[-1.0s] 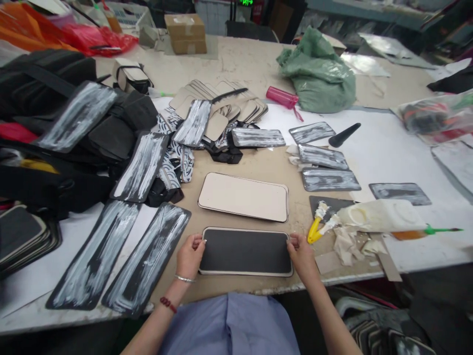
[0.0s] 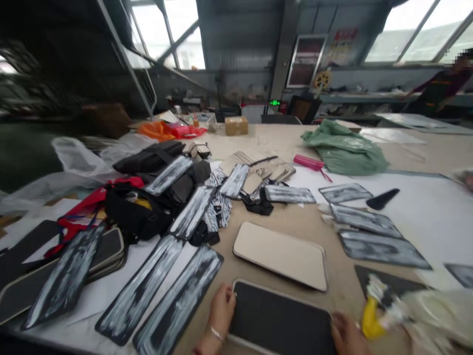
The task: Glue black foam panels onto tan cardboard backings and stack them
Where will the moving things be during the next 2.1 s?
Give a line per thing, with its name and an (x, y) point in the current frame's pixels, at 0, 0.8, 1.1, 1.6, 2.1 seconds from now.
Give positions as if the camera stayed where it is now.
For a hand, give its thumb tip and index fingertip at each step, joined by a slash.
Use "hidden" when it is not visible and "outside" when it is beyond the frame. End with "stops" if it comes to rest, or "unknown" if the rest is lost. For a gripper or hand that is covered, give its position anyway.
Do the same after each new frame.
left hand: (232, 296)/(234, 295) (234, 296)/(233, 292) (235, 295)/(232, 292) (230, 295)/(229, 290) (231, 335)/(236, 310)

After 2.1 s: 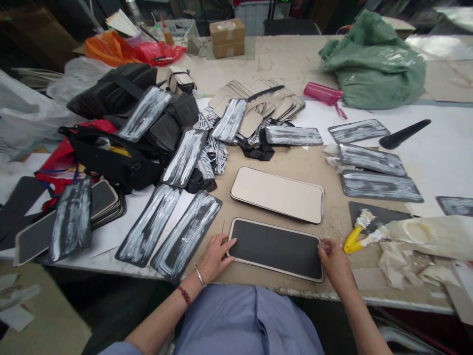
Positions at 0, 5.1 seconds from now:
left hand: (232, 256)/(235, 240) (302, 159)/(301, 163)

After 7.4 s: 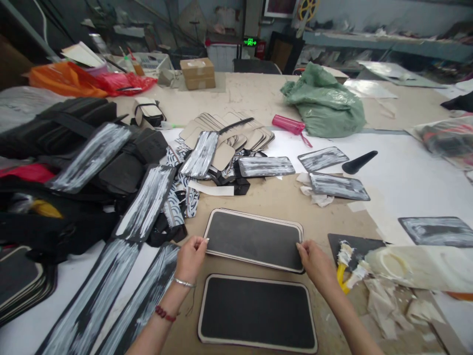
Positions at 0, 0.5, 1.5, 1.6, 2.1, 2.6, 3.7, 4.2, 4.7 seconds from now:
black foam panel with glued side: (254, 241) (258, 242) (252, 239) (254, 240) (252, 240) (254, 241) (256, 246) (262, 272) (255, 323)
tan cardboard backing: (254, 240) (254, 240) (254, 240) (254, 240) (254, 240) (251, 240) (252, 251) (269, 346) outside
left hand: (208, 240)/(206, 247) (207, 239)/(205, 248) (207, 239)/(205, 248) (207, 239)/(205, 249) (203, 237)/(200, 242) (205, 236)/(209, 230) (213, 233)/(212, 237) (203, 267)/(203, 262) (204, 325)/(203, 314)
right hand: (300, 245)/(303, 253) (298, 244)/(302, 253) (300, 246)/(301, 249) (300, 245)/(302, 250) (300, 245)/(305, 251) (304, 239)/(301, 233) (305, 242)/(303, 250) (324, 275)/(330, 290) (313, 317)/(318, 331)

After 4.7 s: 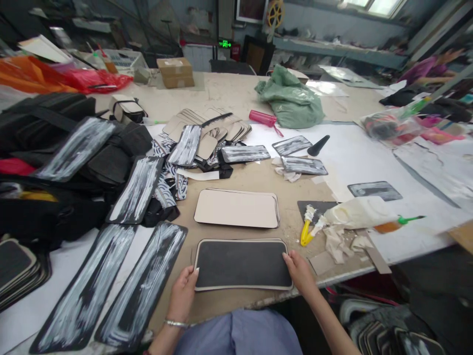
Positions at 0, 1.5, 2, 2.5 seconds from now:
left hand: (202, 268)/(201, 268) (203, 266)/(199, 278) stops

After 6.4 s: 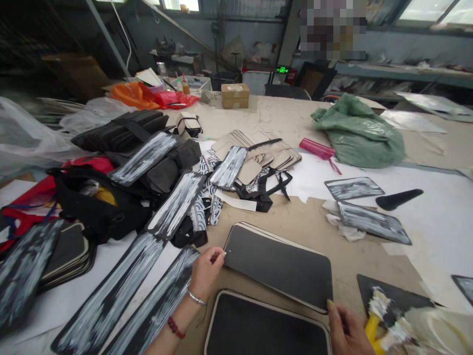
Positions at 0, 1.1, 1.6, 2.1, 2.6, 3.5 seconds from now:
tan cardboard backing: (279, 242) (279, 242) (279, 242) (279, 242) (277, 263) (278, 263)
left hand: (224, 253)/(224, 257) (225, 251)/(225, 255) (221, 253)/(226, 255) (221, 251)/(226, 242) (229, 237)/(228, 244) (239, 244)/(240, 242)
right hand: (328, 306)/(330, 308) (322, 296)/(323, 310) unknown

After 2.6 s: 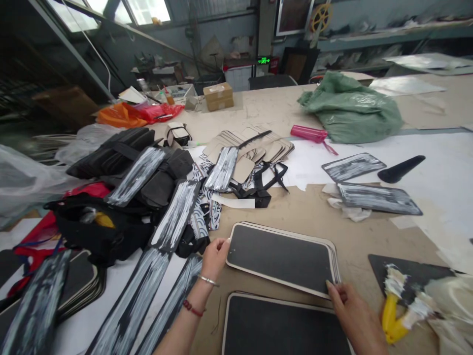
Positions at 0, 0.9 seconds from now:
tan cardboard backing: (280, 258) (301, 263)
left hand: (229, 240)/(230, 246) (240, 245)/(242, 243)
right hand: (329, 284)/(333, 297) (334, 288)/(343, 308)

